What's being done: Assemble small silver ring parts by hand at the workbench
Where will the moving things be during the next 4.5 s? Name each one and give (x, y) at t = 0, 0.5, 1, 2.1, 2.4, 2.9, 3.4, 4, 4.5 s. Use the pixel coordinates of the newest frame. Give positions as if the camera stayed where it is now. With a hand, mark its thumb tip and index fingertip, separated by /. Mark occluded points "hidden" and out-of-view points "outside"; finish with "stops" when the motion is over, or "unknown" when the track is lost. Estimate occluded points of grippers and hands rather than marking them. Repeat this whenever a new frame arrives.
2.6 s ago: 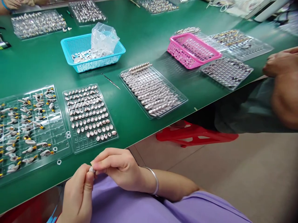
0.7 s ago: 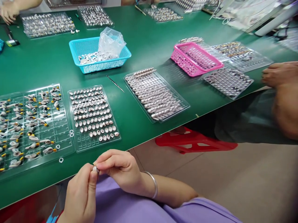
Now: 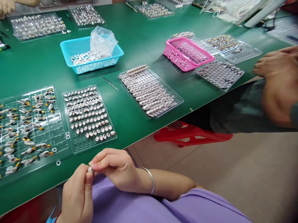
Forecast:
small white and silver workpiece: (90, 170) (95, 176) (99, 184) (101, 192) (101, 190) (101, 185) (101, 189) (99, 171) (95, 167)
left hand: (90, 173)/(95, 183) (97, 176)/(96, 195) (104, 182)/(101, 202) (104, 190)/(101, 212) (103, 185)/(100, 206) (95, 181)/(97, 197) (98, 189)/(96, 212) (100, 169)/(102, 187) (95, 167)/(99, 179)
right hand: (96, 168)/(92, 175) (97, 174)/(99, 177) (105, 179)/(105, 185) (107, 192)/(108, 191) (111, 186)/(110, 190) (106, 183)/(107, 189) (107, 186)/(112, 197) (100, 175)/(103, 172) (98, 170)/(93, 164)

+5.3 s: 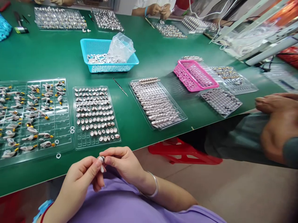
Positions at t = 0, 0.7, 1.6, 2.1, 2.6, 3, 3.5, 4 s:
small white and silver workpiece: (101, 162) (101, 161) (101, 168) (105, 177) (108, 186) (104, 176) (107, 186) (106, 178)
left hand: (103, 162)/(102, 176) (102, 161)/(102, 174) (105, 167)/(103, 182) (107, 174)/(106, 192) (113, 181)/(112, 199) (109, 172)/(108, 189) (112, 184)/(110, 204) (110, 176)/(108, 197)
right hand: (103, 161)/(101, 155) (102, 164)/(101, 156) (103, 168)/(100, 169) (108, 181)/(107, 173) (108, 187)/(110, 181) (105, 178)/(106, 171) (113, 190)/(111, 178) (107, 184)/(108, 174)

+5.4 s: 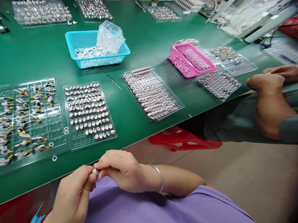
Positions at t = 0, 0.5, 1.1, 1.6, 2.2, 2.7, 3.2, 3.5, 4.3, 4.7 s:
small white and silver workpiece: (95, 172) (93, 172) (93, 172) (94, 173) (96, 178) (96, 180) (95, 180) (94, 178) (96, 177) (96, 179)
left hand: (94, 174)/(95, 190) (93, 175)/(93, 192) (92, 174)/(91, 193) (92, 176)/(93, 192) (92, 178)/(92, 194) (91, 181)/(95, 188) (93, 179)/(94, 194) (91, 179)/(93, 191) (91, 178)/(95, 188) (88, 180)/(96, 188)
right hand: (100, 173)/(95, 171) (98, 174)/(95, 172) (97, 174)/(94, 172) (97, 170)/(93, 173) (98, 181)/(100, 180) (99, 178)/(99, 184) (100, 177)/(95, 183) (100, 173)/(93, 179) (99, 178)/(97, 175) (99, 186)/(99, 175)

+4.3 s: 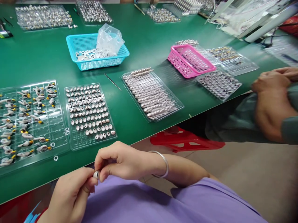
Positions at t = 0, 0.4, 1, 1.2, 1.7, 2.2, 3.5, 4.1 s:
small white and silver workpiece: (96, 175) (96, 178) (100, 182) (99, 187) (101, 183) (99, 182) (95, 166) (96, 170)
left hand: (92, 176)/(95, 187) (88, 179)/(96, 186) (88, 181)/(99, 193) (86, 187)/(94, 203) (90, 181)/(96, 196) (87, 180)/(95, 196) (95, 164)/(95, 181) (97, 167)/(92, 186)
right hand: (99, 177)/(97, 174) (99, 183)/(99, 173) (102, 189)/(105, 190) (101, 191)/(102, 194) (103, 189)/(104, 187) (100, 187)/(101, 184) (98, 166)/(90, 163) (97, 173)/(93, 166)

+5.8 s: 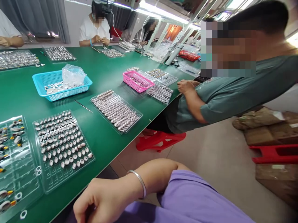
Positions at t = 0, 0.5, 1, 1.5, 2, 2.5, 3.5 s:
small white and silver workpiece: hidden hidden (76, 216) (73, 215) outside outside outside
right hand: outside outside outside/(73, 214) (73, 220)/(73, 209) outside/(72, 221) outside outside

